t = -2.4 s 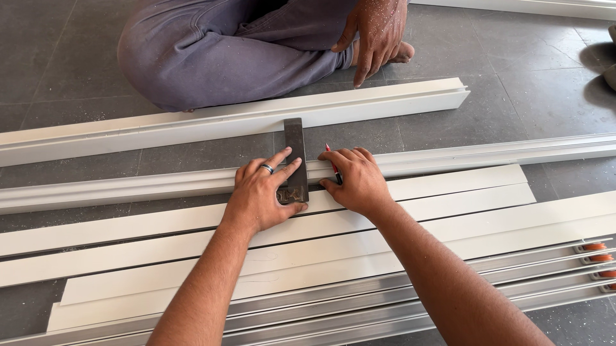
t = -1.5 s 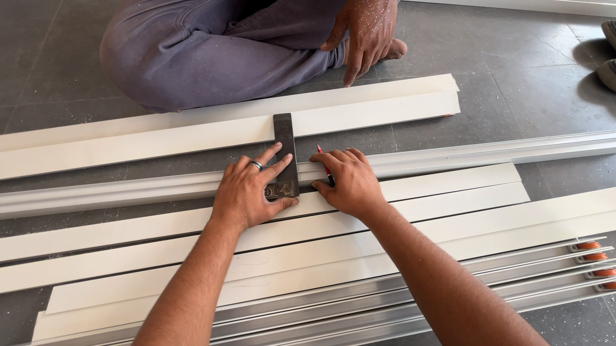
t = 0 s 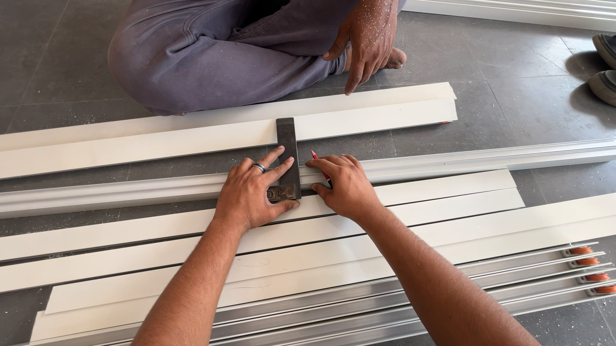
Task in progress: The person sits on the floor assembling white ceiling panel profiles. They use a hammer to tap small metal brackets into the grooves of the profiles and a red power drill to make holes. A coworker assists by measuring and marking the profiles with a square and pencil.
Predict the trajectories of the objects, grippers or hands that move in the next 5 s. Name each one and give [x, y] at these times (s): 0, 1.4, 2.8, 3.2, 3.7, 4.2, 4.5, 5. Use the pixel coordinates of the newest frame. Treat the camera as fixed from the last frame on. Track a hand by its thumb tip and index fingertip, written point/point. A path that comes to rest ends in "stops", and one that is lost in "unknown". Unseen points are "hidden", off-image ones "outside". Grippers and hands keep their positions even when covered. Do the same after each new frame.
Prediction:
dark metal try square: [287, 163] [288, 163] [288, 163] [287, 163] [286, 165] [267, 167] stops
red pencil: [321, 166] [305, 184] [304, 179] [303, 169] [313, 155] stops
long white channel profile with pencil marks: [308, 177] [301, 178] [298, 179] [299, 180] [300, 181] [289, 181] stops
left hand: [298, 214]/[290, 164] [297, 214]/[290, 164] [297, 214]/[290, 164] [295, 213]/[290, 164] [295, 215]/[289, 165] [276, 215]/[269, 167] stops
right hand: [314, 188]/[310, 164] [313, 188]/[307, 183] [308, 183]/[305, 179] [307, 173]/[305, 171] [308, 186]/[308, 158] [314, 189]/[310, 164] stops

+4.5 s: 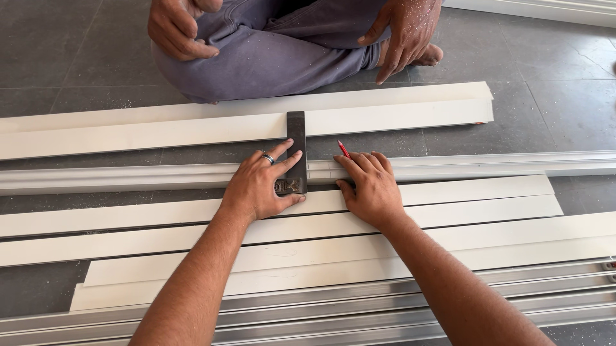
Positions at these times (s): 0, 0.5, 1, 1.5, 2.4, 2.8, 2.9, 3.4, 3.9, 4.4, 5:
dark metal try square: [296, 157] [297, 157] [297, 157] [295, 157] [294, 159] [293, 158] [294, 158] [286, 149] [371, 235] [410, 235] [427, 241]
red pencil: [345, 151] [344, 152] [365, 152] [321, 157] [320, 177] [319, 165] [320, 173] [391, 183] [407, 201] [422, 218] [429, 213]
long white channel profile with pencil marks: [320, 172] [320, 173] [320, 173] [310, 173] [303, 177] [304, 177] [304, 177] [317, 174] stops
left hand: [304, 206]/[298, 157] [304, 207]/[298, 158] [305, 206]/[299, 158] [303, 207]/[299, 158] [301, 207]/[297, 159] [301, 206]/[298, 159] [300, 206]/[298, 159] [287, 193]/[288, 154] [367, 301]/[376, 272] [290, 223]/[282, 203] [292, 287]/[282, 271]
right hand: [342, 181]/[339, 156] [342, 183]/[339, 156] [348, 165]/[351, 139] [322, 162]/[317, 154] [314, 178]/[311, 171] [316, 169]/[312, 160] [315, 176]/[312, 168] [391, 201]/[382, 185] [382, 239]/[380, 220] [415, 233]/[412, 212] [411, 244]/[421, 217]

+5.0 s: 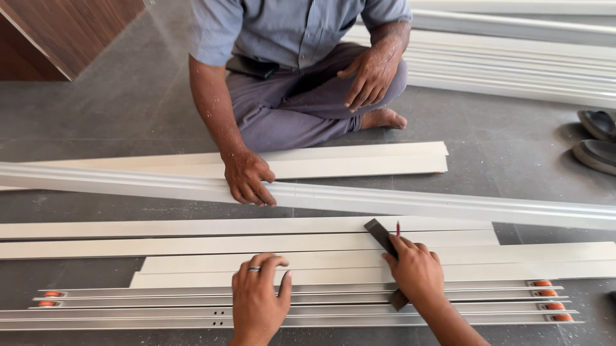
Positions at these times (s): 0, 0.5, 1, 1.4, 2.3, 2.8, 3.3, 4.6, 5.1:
dark metal try square: [391, 252] [419, 274] stops
red pencil: [398, 234] [381, 195] [404, 314] outside outside outside [480, 335] stops
long white channel profile with pencil marks: [306, 196] [306, 214] [298, 295] outside outside outside outside outside outside
small metal bracket: hidden hidden hidden hidden outside outside [405, 343] outside outside
left hand: [288, 275]/[281, 263] [260, 285]/[248, 275] [166, 307]/[199, 283] outside outside outside outside outside/[347, 343] outside/[350, 344]
right hand: [383, 256]/[393, 237] [355, 270]/[370, 202] outside/[406, 314] outside outside outside outside/[421, 329] outside outside

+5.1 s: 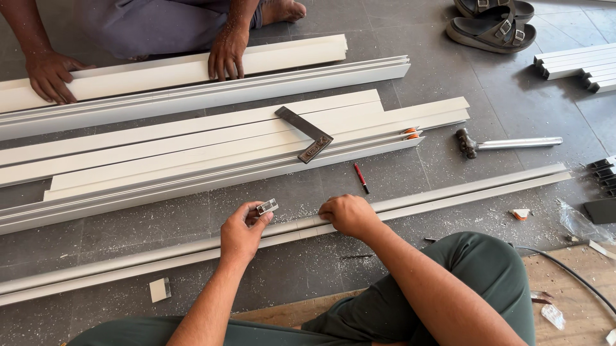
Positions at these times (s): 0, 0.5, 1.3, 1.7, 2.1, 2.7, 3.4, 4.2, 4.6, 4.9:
small metal bracket: [267, 207] [288, 213] [292, 218] [293, 215] [299, 218] stops
ball-peen hammer with metal handle: [505, 144] [505, 144] [500, 148] [525, 113] [419, 186] [396, 191] [391, 195] [376, 210] [366, 216] [361, 213]
left hand: [271, 215]/[264, 206] [289, 222]/[282, 210] [294, 226]/[289, 212] [298, 224]/[290, 211] [301, 227]/[294, 212] [296, 228]/[293, 215] stops
right hand: [323, 216]/[322, 214] [342, 184]/[341, 179] [484, 155]/[478, 145] [498, 126]/[501, 109] [362, 190]/[360, 170] [348, 192]/[351, 170] [341, 193]/[346, 173] [335, 209]/[341, 196] [322, 215]/[337, 208] [321, 213]/[326, 195]

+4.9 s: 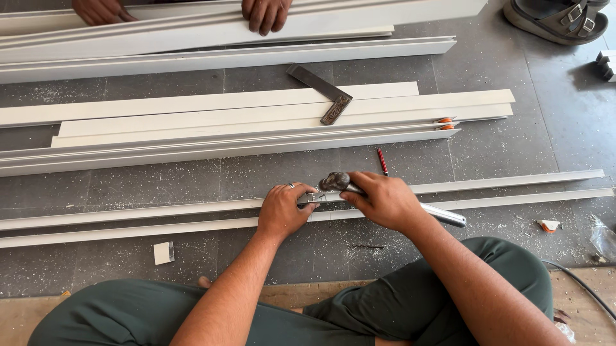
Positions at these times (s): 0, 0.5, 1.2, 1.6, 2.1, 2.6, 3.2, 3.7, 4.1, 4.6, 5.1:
ball-peen hammer with metal handle: [391, 201] [430, 199] [417, 197] [418, 195] [418, 195] [418, 195] [426, 195] [410, 184] [399, 195] [397, 196] [353, 192]
right hand: [345, 194]/[350, 176] [379, 196]/[387, 182] [343, 195]/[342, 180] [333, 196]/[325, 189] [331, 195]/[323, 189] [331, 190]/[320, 183] [384, 202]/[383, 180] [376, 175]/[384, 168] [352, 187]/[367, 178] [344, 188]/[361, 178] [330, 197]/[341, 190]

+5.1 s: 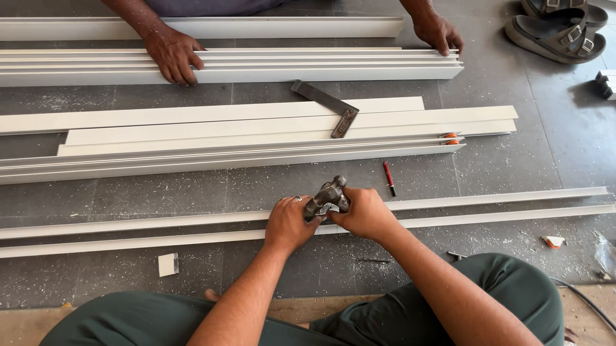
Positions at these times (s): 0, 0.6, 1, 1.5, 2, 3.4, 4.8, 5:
small metal bracket: [323, 212] [322, 212] [320, 213] [319, 209] [318, 210] [304, 177] [319, 197] [324, 213]
ball-peen hammer with metal handle: [356, 210] [353, 205] [353, 205] [396, 204] [403, 218] [413, 168] [407, 178] [408, 180]
left hand: [318, 220]/[314, 205] [321, 219]/[313, 209] [321, 218]/[313, 201] [322, 217]/[320, 206] [321, 216]/[320, 204] [309, 183]/[300, 176] [322, 207]/[317, 194] [325, 222]/[320, 209]
right hand: [333, 213]/[343, 207] [330, 206]/[341, 203] [328, 208]/[341, 206] [352, 195]/[369, 196] [340, 207]/[348, 191] [381, 193]/[369, 171] [374, 194]/[367, 178] [373, 195]/[368, 178]

